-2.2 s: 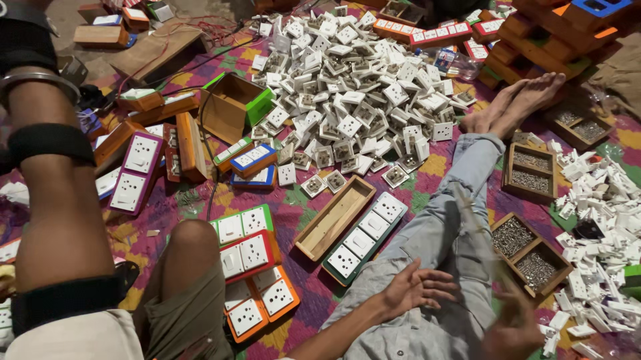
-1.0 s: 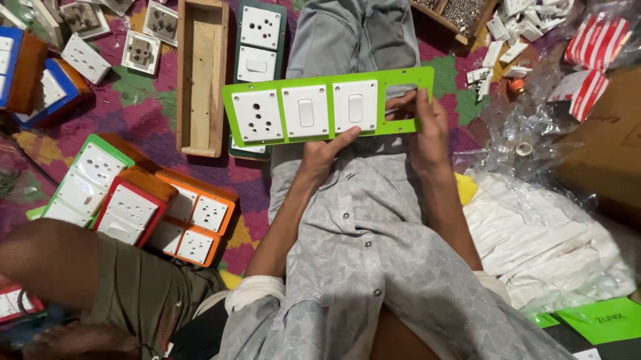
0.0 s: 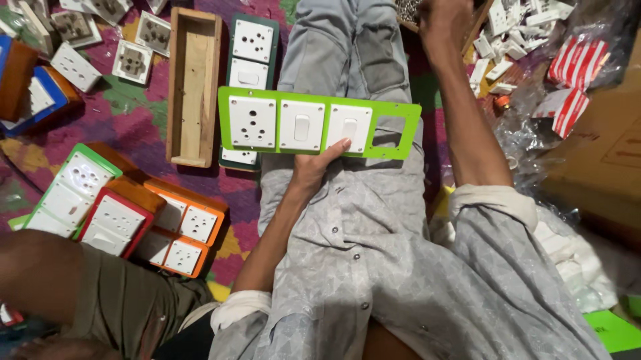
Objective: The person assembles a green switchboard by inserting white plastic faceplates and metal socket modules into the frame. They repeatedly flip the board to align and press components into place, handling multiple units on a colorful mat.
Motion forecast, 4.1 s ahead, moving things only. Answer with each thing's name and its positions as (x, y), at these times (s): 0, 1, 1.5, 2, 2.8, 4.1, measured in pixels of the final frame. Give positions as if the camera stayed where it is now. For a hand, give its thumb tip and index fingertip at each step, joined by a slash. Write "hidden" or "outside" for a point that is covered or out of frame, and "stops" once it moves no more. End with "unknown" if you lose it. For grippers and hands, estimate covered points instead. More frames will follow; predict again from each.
green switchboard plate with white switches and socket: (319, 124) (328, 106) (329, 108) (313, 132) (319, 139) (324, 134)
left hand: (345, 145)/(340, 128) (341, 125)/(335, 101) (350, 130)/(341, 104) (346, 150)/(345, 136) (351, 154)/(352, 142) (355, 153)/(355, 139)
right hand: (425, 6)/outside outside (399, 99)/(399, 93) (381, 125)/(385, 119) (372, 129)/(380, 123) (381, 129)/(383, 118)

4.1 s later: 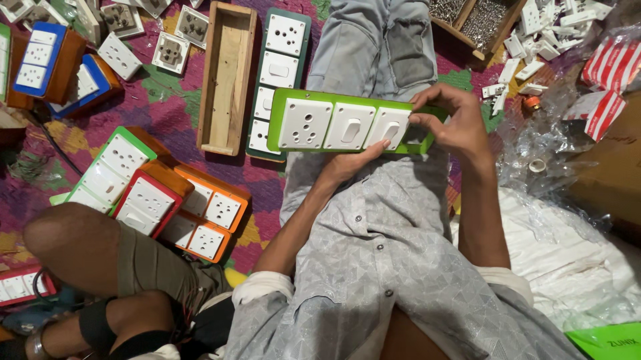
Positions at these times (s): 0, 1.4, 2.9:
green switchboard plate with white switches and socket: (356, 124) (376, 119) (338, 83)
left hand: (385, 145)/(385, 131) (396, 184)/(394, 168) (310, 72)/(351, 48)
right hand: (414, 119)/(417, 108) (477, 104)/(450, 121) (475, 24)/(475, 15)

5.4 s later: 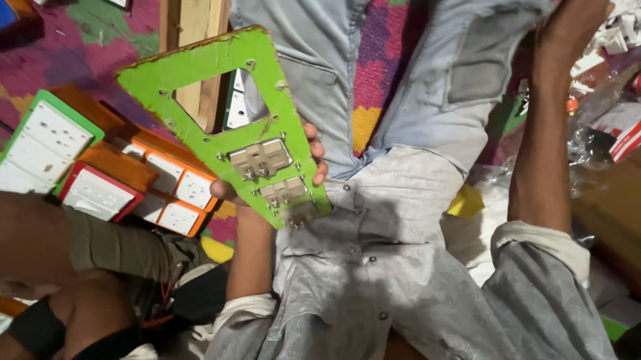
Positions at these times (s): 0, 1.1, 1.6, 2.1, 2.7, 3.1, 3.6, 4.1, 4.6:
green switchboard plate with white switches and socket: (250, 145) (170, 118) (189, 108) (205, 107) (274, 123) (333, 163) (322, 122) (341, 106) (348, 113)
left hand: (210, 190)/(289, 123) (189, 131)/(220, 87) (215, 118)/(234, 89) (225, 104)/(239, 88) (239, 165)/(322, 107) (299, 172)/(355, 134) (291, 101)/(353, 73) (328, 82)/(380, 67) (330, 99)/(377, 85)
right hand: (567, 12)/outside (535, 18)/(539, 9) outside outside (326, 67)/(311, 52) (325, 94)/(311, 76) (343, 79)/(335, 54) (389, 94)/(398, 87) (404, 81)/(413, 75)

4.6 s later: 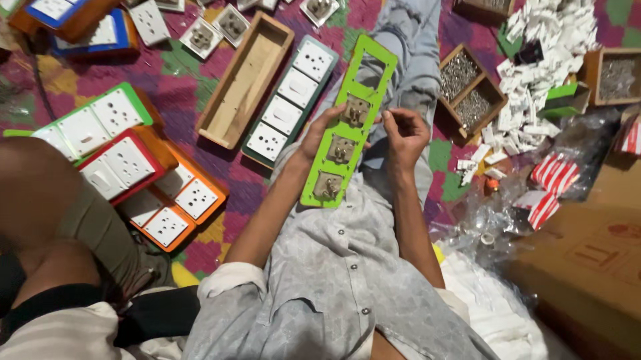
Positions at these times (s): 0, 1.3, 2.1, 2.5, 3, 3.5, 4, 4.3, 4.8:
green switchboard plate with white switches and socket: (349, 122) (352, 123) (348, 123) (348, 124) (347, 124) (346, 123) (388, 126) (388, 115) (371, 99)
left hand: (339, 105)/(369, 108) (340, 111)/(364, 115) (337, 110)/(365, 115) (336, 110)/(364, 116) (337, 111)/(364, 114) (336, 111)/(364, 114) (342, 110)/(368, 87) (381, 118)/(380, 90) (373, 112)/(373, 102)
right hand: (386, 113)/(392, 111) (374, 114)/(379, 104) (366, 123)/(372, 111) (367, 124)/(373, 111) (367, 124)/(373, 111) (368, 124)/(374, 111) (398, 154)/(393, 128) (383, 147)/(393, 119) (445, 82)/(453, 75)

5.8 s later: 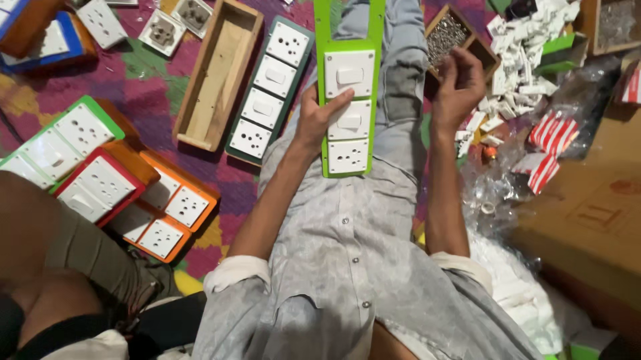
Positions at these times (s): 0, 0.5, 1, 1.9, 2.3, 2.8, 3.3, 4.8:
green switchboard plate with white switches and socket: (349, 82) (351, 81) (349, 81) (337, 95) (361, 144) (390, 99) (353, 83) (351, 91)
left hand: (350, 96)/(353, 86) (351, 95)/(353, 85) (350, 94)/(352, 83) (350, 103)/(297, 66) (355, 175)/(363, 120) (364, 161)/(374, 121) (321, 99)/(365, 94) (328, 114)/(352, 110)
right hand: (448, 64)/(452, 57) (375, 92)/(380, 90) (362, 86)/(380, 80) (388, 150)/(376, 148) (432, 157)/(423, 165) (474, 61)/(472, 63) (450, 82)/(454, 75) (367, 109)/(368, 101)

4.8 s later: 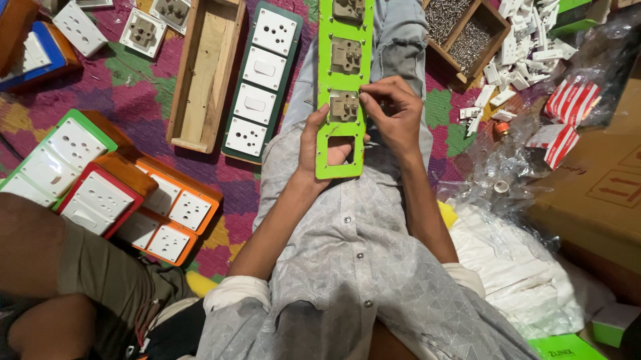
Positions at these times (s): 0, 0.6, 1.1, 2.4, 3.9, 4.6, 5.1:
green switchboard plate with white switches and socket: (345, 78) (347, 81) (345, 81) (342, 81) (341, 81) (356, 80) (389, 91)
left hand: (322, 107)/(347, 99) (328, 108)/(350, 104) (319, 106)/(348, 100) (314, 105)/(345, 97) (312, 103)/(345, 95) (314, 118)/(363, 97) (366, 164)/(366, 105)
right hand: (364, 96)/(364, 88) (364, 97)/(368, 89) (361, 109)/(364, 96) (359, 110)/(366, 102) (358, 109)/(362, 96) (347, 165)/(358, 132) (490, 138)/(464, 119)

